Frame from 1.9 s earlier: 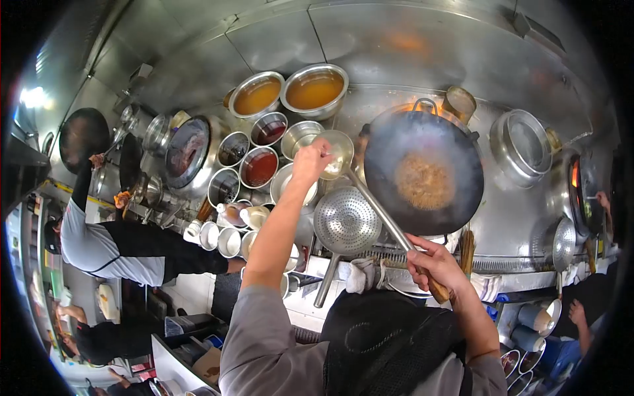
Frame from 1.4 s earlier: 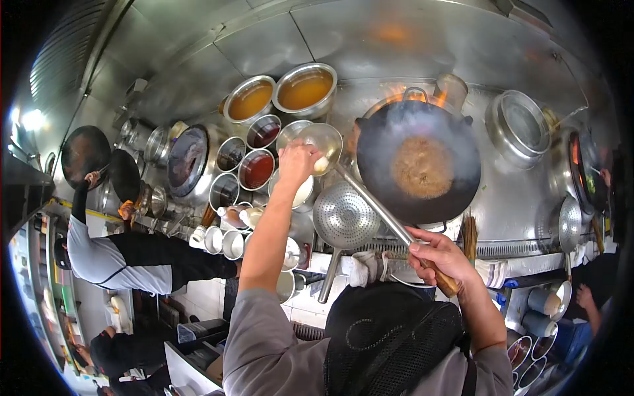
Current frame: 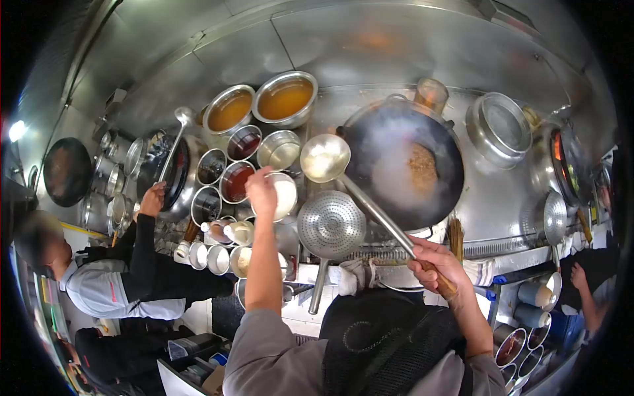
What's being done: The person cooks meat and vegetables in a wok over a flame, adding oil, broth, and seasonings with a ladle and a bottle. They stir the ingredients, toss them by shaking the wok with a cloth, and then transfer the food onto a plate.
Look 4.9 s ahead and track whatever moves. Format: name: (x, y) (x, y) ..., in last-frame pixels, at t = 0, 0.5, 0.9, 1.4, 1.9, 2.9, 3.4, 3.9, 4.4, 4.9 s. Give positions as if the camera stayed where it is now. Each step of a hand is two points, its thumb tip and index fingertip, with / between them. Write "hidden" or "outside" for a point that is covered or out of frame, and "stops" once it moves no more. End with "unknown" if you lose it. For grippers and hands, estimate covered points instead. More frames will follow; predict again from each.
black wok: (402, 168) (402, 168) (402, 168) (402, 168) (402, 168) (401, 168) (400, 167) (408, 180) (417, 193) (417, 197)
long steel ladle with wooden grip: (367, 202) (456, 193) (444, 183) (443, 183) (454, 181) (464, 227) (438, 199) (470, 212) (474, 233) (478, 229)
white cloth: (353, 276) (353, 276) (360, 276) (381, 270) (405, 252) (410, 238) (410, 238) (422, 252) (438, 265) (438, 261)
left hand: (270, 176)/(269, 169) (338, 268)/(327, 258) (354, 269)/(344, 260) (359, 267)/(373, 249) (383, 239)/(402, 234) (414, 229)/(410, 227) (416, 224)/(412, 222) (418, 236)/(419, 230) (432, 254)/(436, 251) (430, 248)/(433, 246)
right hand: (420, 246)/(407, 235) (476, 250)/(479, 229) (461, 228)/(460, 208) (462, 225)/(461, 205) (467, 230)/(470, 210) (512, 272)/(506, 247) (445, 237)/(452, 221) (498, 268)/(500, 247) (513, 264)/(507, 244) (519, 251)/(511, 234)

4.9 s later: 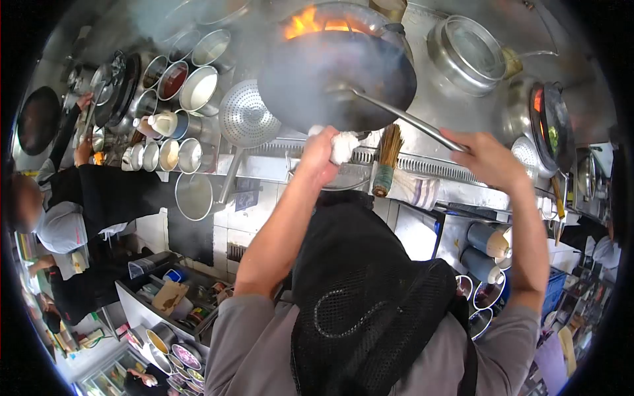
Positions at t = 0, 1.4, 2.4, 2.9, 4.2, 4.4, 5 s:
black wok: (337, 83) (332, 75) (325, 57) (323, 54) (336, 87) (334, 101) (323, 92)
long steel ladle with wooden grip: (394, 112) (382, 85) (239, 0) (271, 2) (382, 111) (396, 137) (397, 80)
white cloth: (340, 145) (339, 160) (338, 129) (330, 126) (344, 170) (332, 176) (326, 167)
left hand: (338, 133)/(343, 133) (338, 146)/(340, 141) (349, 118)/(347, 120) (342, 114)/(333, 111) (341, 152)/(347, 147) (334, 151)/(344, 147) (332, 145)/(342, 144)
right hand: (456, 156)/(444, 130) (429, 160)/(429, 133) (271, 14)/(268, 2) (315, 36)/(313, 20) (442, 165)/(432, 138) (473, 185)/(458, 155) (418, 165)/(426, 141)

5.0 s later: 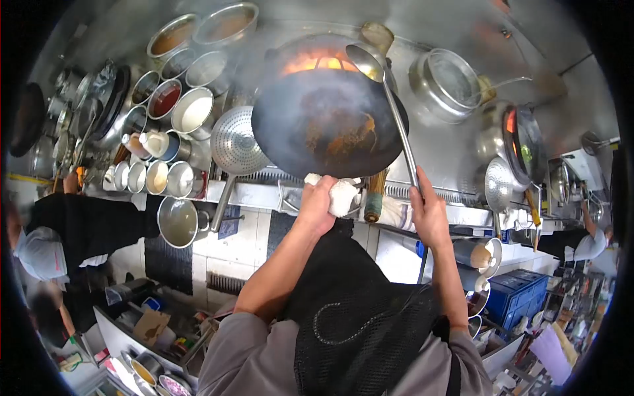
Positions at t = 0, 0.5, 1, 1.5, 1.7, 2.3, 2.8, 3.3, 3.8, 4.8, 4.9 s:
black wok: (330, 124) (327, 100) (316, 123) (310, 104) (320, 109) (321, 89) stops
long steel ladle with wooden grip: (395, 115) (365, 128) (352, 138) (369, 157) (367, 137) (359, 126) (355, 131) (250, 216) (248, 360) (361, 153) (376, 142)
white cloth: (339, 195) (320, 215) (306, 196) (268, 186) (262, 187) (306, 157) (254, 209) (261, 232) (259, 219) (257, 197) (261, 194)
left hand: (335, 174)/(344, 173) (325, 197)/(306, 178) (310, 170)/(318, 171) (277, 175)/(275, 160) (277, 187)/(268, 167) (315, 139)/(316, 144) (266, 196)/(249, 188) (279, 269)/(268, 273) outside (259, 202)/(242, 199) (265, 197)/(250, 194)
right hand: (413, 190)/(420, 169) (365, 184)/(373, 166) (386, 168)/(379, 178) (402, 181)/(402, 186) (407, 168)/(403, 176) (406, 186)/(392, 172) (426, 157)/(434, 178) (342, 175)/(331, 177) (274, 343)/(268, 333) (415, 204)/(399, 181) (414, 190)/(403, 167)

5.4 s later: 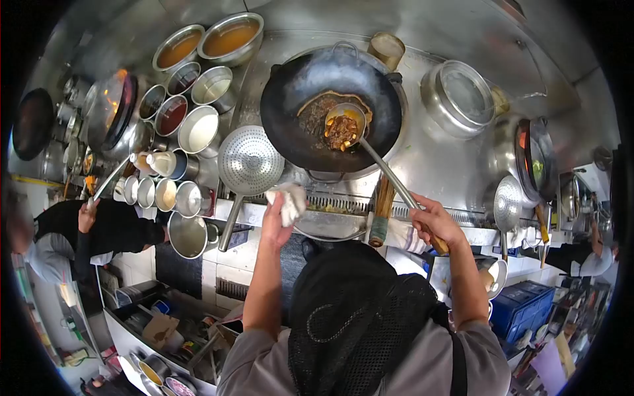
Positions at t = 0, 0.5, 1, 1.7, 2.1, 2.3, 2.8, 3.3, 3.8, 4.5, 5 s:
black wok: (332, 112) (336, 110) (355, 144) (397, 365) outside outside outside outside outside outside outside
long steel ladle with wooden grip: (381, 166) (384, 167) (361, 230) outside outside outside outside outside outside stops
white cloth: (288, 202) (320, 182) (301, 220) (322, 347) (318, 394) outside outside outside outside outside outside
left hand: (277, 191)/(289, 186) (323, 165)/(325, 165) (307, 209)/(308, 199) (331, 348)/(341, 347) outside/(331, 395) outside outside outside outside outside outside
right hand: (412, 211)/(407, 192) (411, 218)/(406, 197) (354, 305)/(371, 282) outside outside outside outside outside outside stops

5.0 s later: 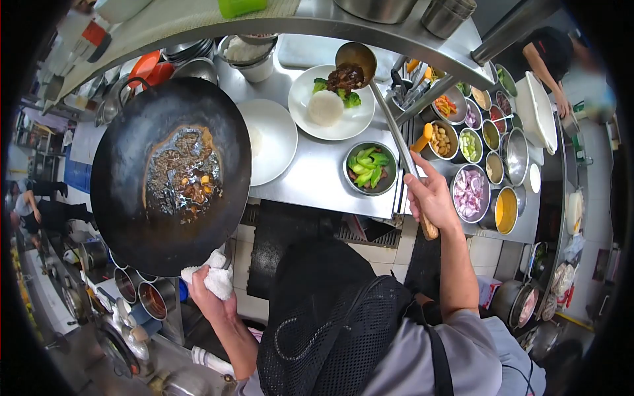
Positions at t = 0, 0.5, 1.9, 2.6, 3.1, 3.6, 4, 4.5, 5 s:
black wok: (171, 177) (168, 185) (166, 186) (164, 188) (143, 228) (152, 262) (148, 275) (140, 285) (152, 289)
long steel ladle with wooden grip: (388, 121) (392, 118) (382, 118) (311, 143) (216, 237) (202, 285) (192, 314) (184, 284) (189, 321)
white cloth: (214, 277) (212, 288) (213, 287) (223, 275) (214, 295) (226, 317) (218, 325) (213, 333) (217, 336)
left hand: (199, 264)/(201, 262) (198, 275)/(202, 269) (199, 275)/(201, 271) (211, 266)/(207, 264) (206, 290)/(191, 284) (218, 312)/(195, 307) (211, 323)/(193, 317) (205, 331)/(189, 325) (209, 333)/(200, 333)
right hand: (407, 175)/(410, 155) (413, 175)/(415, 155) (406, 184)/(411, 158) (390, 231)/(372, 204) (309, 264)/(278, 241) (251, 335)/(251, 298) (236, 345)/(234, 321) (235, 328)/(225, 293) (233, 341)/(232, 320)

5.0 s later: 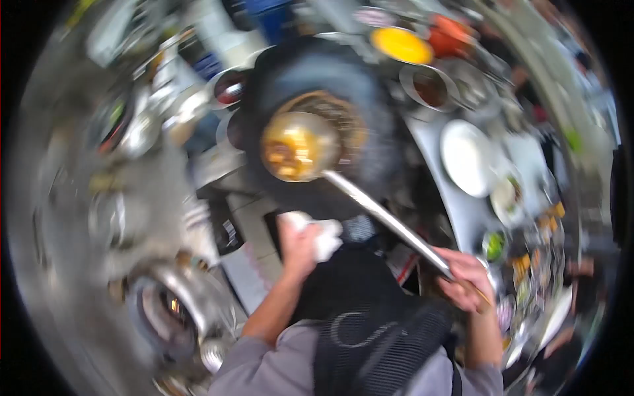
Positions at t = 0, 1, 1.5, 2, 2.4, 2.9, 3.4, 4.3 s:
black wok: (322, 129) (379, 117) (374, 111) (367, 116) (347, 138) (176, 276) (160, 337) (159, 334)
long steel ladle with wooden grip: (362, 200) (528, 228) (528, 235) (528, 236) (491, 179) (236, 222) (161, 291) (160, 387)
white cloth: (321, 236) (341, 211) (335, 211) (327, 213) (322, 247) (257, 321) (203, 325) (244, 336)
left hand: (314, 224)/(302, 214) (341, 194)/(343, 197) (335, 190)/(339, 195) (325, 195)/(329, 198) (313, 230)/(320, 233) (244, 319)/(239, 316) (196, 327)/(195, 327) (240, 336)/(245, 346)
right hand: (457, 262)/(431, 245) (514, 257)/(517, 251) (512, 265)/(518, 259) (515, 267)/(513, 259) (494, 269)/(478, 253) (329, 243)/(310, 222) (193, 280)/(183, 271) (154, 370)/(151, 376)

